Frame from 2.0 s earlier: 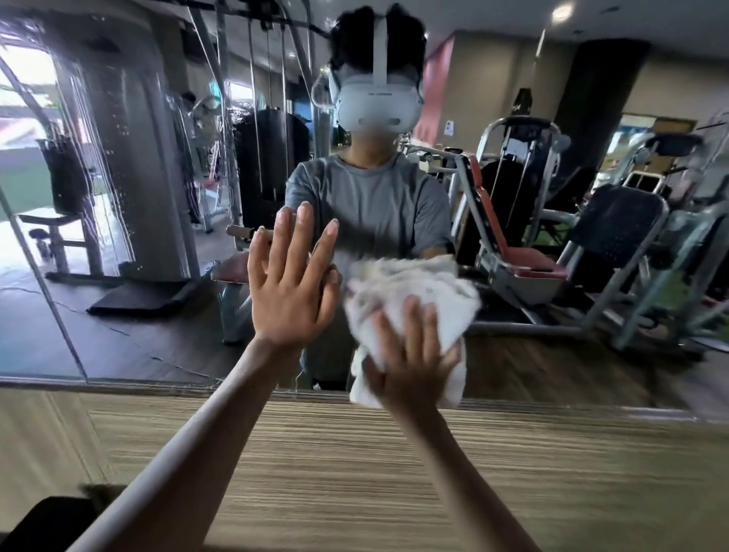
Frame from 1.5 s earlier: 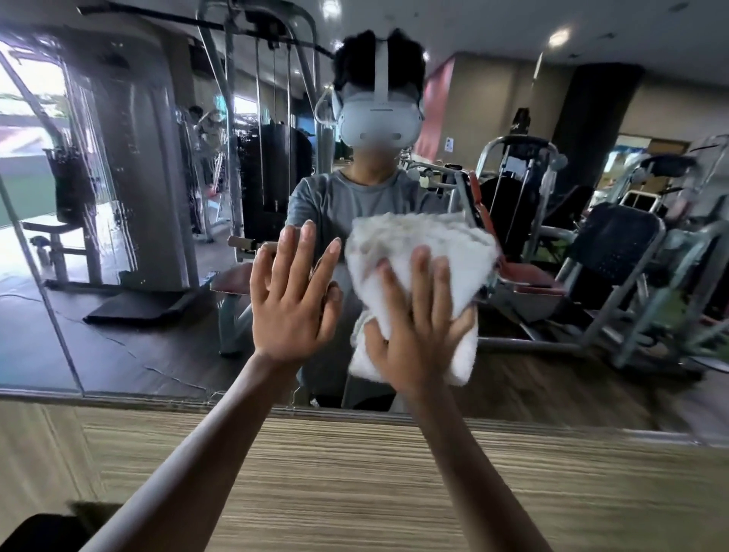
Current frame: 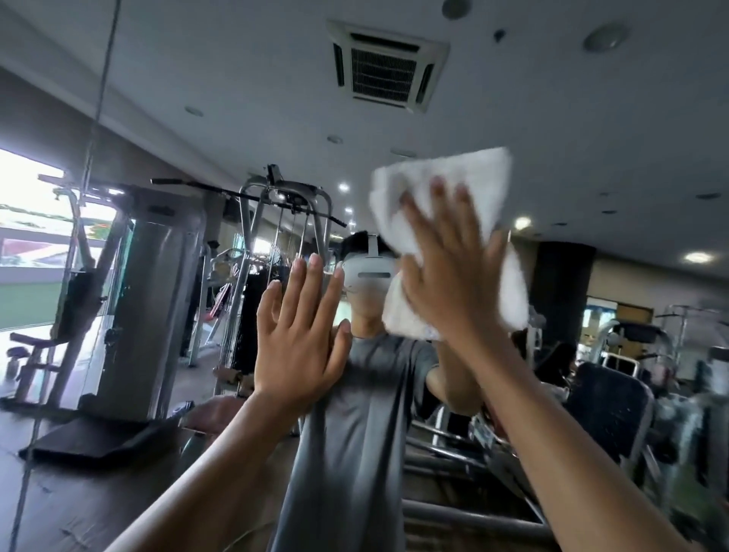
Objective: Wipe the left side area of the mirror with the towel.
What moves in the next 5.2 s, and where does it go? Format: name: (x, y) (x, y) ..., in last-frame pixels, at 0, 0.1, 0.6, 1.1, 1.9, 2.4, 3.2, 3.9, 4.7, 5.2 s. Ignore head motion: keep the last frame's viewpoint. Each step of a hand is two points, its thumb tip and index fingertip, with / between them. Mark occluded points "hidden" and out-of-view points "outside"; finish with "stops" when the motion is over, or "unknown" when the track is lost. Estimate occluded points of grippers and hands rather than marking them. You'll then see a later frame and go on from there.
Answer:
white towel: (448, 239) (424, 285) (443, 216) (434, 183) (495, 79) (503, 43) (427, 15) outside (339, 100) (331, 151)
left hand: (339, 320)/(331, 268) (339, 320)/(333, 270) (341, 199)/(339, 148) (341, 200)/(340, 153) (339, 86)/(338, 40) (349, 86)/(347, 41) (331, 71)/(327, 6) (298, 77)/(276, 7) (243, 165)/(234, 111) (239, 181)/(226, 127)
right hand: (407, 249)/(410, 190) (389, 304)/(372, 251) (405, 239)/(389, 180) (394, 202)/(389, 140) (458, 76)/(456, 21) (471, 47)/outside (408, 40)/outside outside (315, 129)/(276, 91) (306, 178)/(272, 133)

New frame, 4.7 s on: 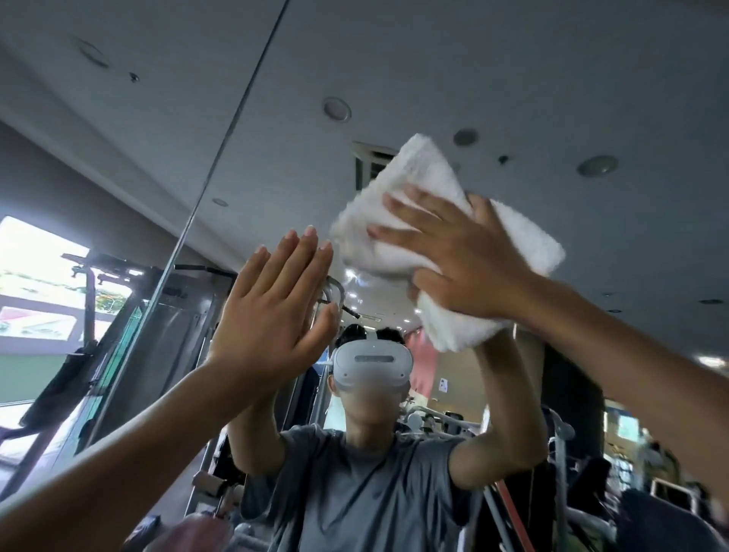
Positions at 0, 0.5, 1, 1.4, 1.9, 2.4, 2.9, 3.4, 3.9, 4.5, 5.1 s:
white towel: (442, 241) (433, 293) (428, 353) (420, 349) (419, 408) (404, 459) (396, 527) outside outside outside outside
left hand: (331, 301)/(324, 243) (325, 319)/(314, 259) (318, 350)/(308, 286) (301, 396)/(292, 331) (289, 425)/(281, 356) (276, 462)/(274, 386) (268, 507)/(261, 424) outside/(244, 470) outside/(218, 518) outside outside
right hand: (414, 268)/(372, 227) (401, 319)/(365, 269) (398, 384)/(354, 333) (375, 370)/(358, 304) (370, 439)/(352, 365) (349, 486)/(340, 410) outside/(325, 484) outside outside outside outside

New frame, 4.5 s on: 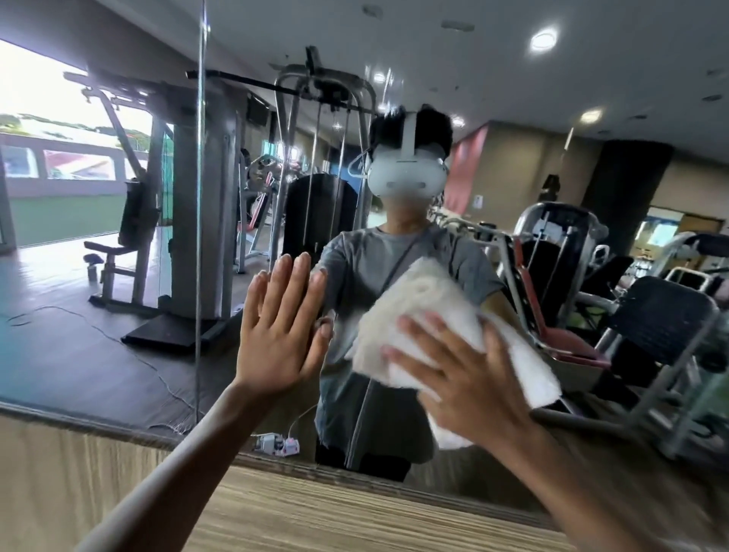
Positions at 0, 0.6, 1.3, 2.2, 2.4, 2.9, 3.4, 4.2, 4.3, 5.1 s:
white towel: (447, 351) (452, 330) (394, 415) (380, 456) (436, 396) (439, 382) (448, 361) (436, 330) (468, 297) (452, 212)
left hand: (324, 315)/(314, 264) (314, 355)/(309, 308) (302, 389)/(304, 347) (298, 393)/(302, 354) (298, 393)/(302, 353) (309, 356)/(297, 322) (307, 343)/(303, 301) (318, 273)/(315, 220) (318, 272)/(314, 221) (321, 159)/(316, 92)
right hand: (421, 372)/(387, 334) (417, 345)/(410, 296) (377, 434)/(346, 413) (370, 477)/(340, 461) (416, 412)/(382, 386) (413, 409)/(389, 363) (412, 376)/(402, 330) (403, 353)/(383, 305) (428, 312)/(423, 255) (427, 236)/(383, 193)

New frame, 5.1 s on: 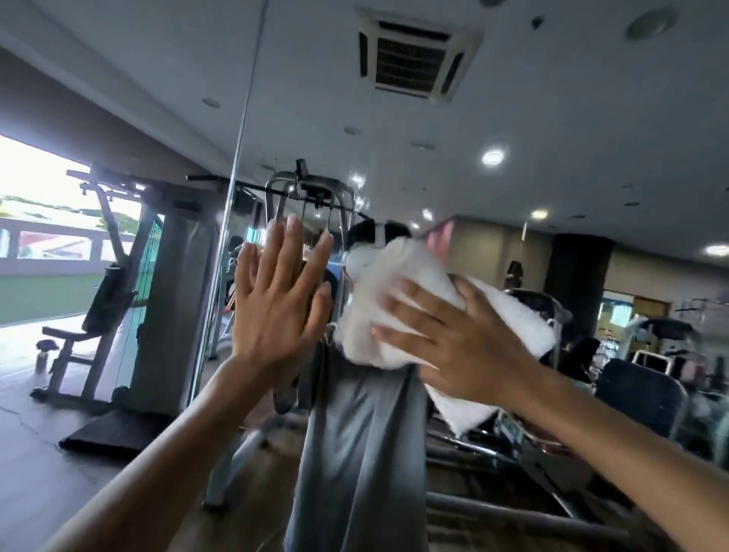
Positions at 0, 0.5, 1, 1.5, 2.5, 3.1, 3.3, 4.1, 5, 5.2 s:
white towel: (439, 330) (445, 298) (467, 201) (477, 159) outside outside (321, 59) (380, 54) (369, 171) (316, 278)
left hand: (323, 283)/(320, 231) (322, 282)/(321, 233) (331, 173)/(337, 120) (333, 159)/(328, 124) (352, 97)/(352, 37) (339, 120)/(337, 69) (320, 160)/(304, 110) (295, 237)/(270, 191) (278, 326)/(259, 281) (273, 348)/(252, 308)
right hand: (417, 351)/(377, 313) (430, 322)/(383, 296) (439, 232)/(398, 199) (449, 181)/(410, 145) outside outside (291, 83)/(253, 48) (334, 57)/(320, 2) (332, 193)/(309, 152) (287, 307)/(255, 270)

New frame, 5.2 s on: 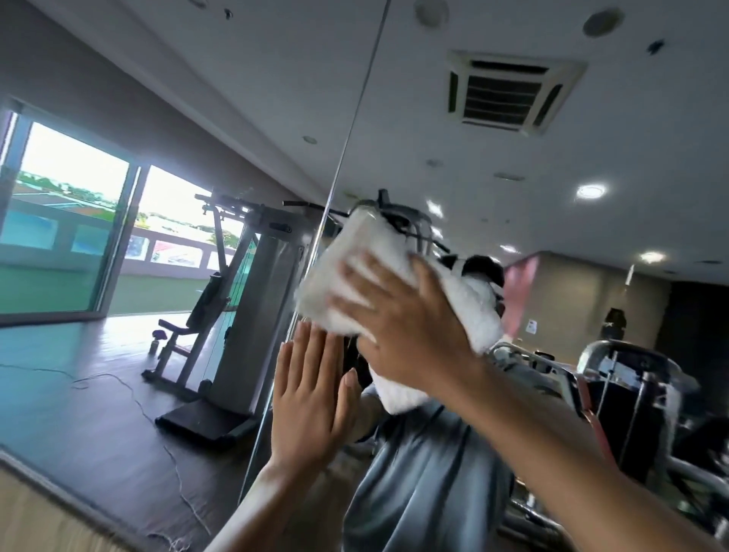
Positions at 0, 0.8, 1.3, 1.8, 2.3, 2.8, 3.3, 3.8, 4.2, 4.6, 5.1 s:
white towel: (393, 305) (420, 242) (415, 280) (423, 340) (367, 376) (379, 402) (366, 428) (348, 450) (362, 476) outside outside
left hand: (344, 369)/(329, 327) (340, 402)/(311, 357) (328, 448)/(307, 397) (327, 451)/(308, 400) (325, 454)/(307, 402) (313, 531)/(300, 468) outside/(293, 496) outside outside outside outside
right hand: (362, 330)/(336, 291) (377, 257)/(363, 208) (373, 298)/(359, 250) (380, 358)/(370, 305) (328, 405)/(318, 347) (340, 427)/(327, 368) (323, 453)/(322, 391) (313, 471)/(306, 414) (333, 496)/(322, 435) outside/(298, 551) outside

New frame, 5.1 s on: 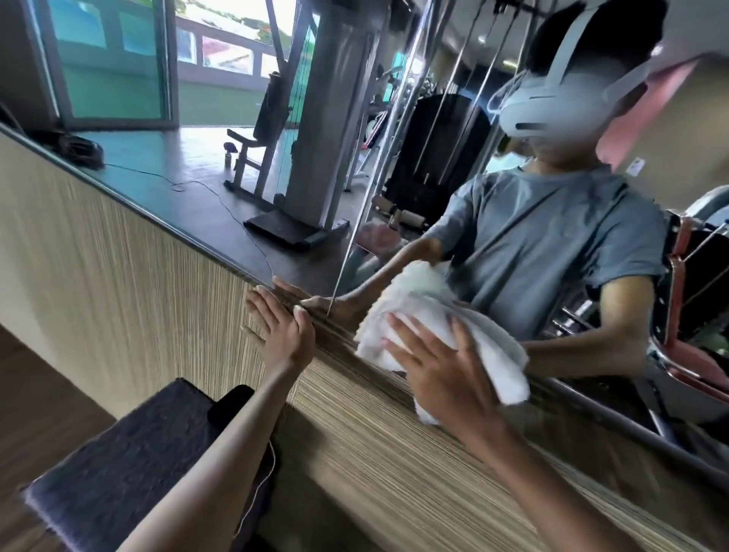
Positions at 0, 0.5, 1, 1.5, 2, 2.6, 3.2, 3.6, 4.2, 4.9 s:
white towel: (436, 339) (424, 344) (410, 344) (380, 324) (455, 374) (535, 421) (543, 427) (533, 422) (529, 417) (728, 541)
left hand: (297, 307)/(260, 291) (296, 305)/(261, 289) (296, 306)/(261, 286) (298, 304)/(259, 285) (355, 339)/(309, 333) (406, 371)/(363, 363) (385, 374)/(362, 369) (335, 332)/(318, 350) (401, 358)/(360, 360) (506, 438)/(455, 430)
right hand: (420, 359)/(393, 330) (404, 372)/(382, 341) (395, 373)/(371, 338) (363, 351)/(341, 323) (438, 402)/(414, 366) (507, 442)/(482, 401) (518, 445)/(485, 401) (509, 448)/(485, 409) (503, 447)/(480, 406) outside/(670, 516)

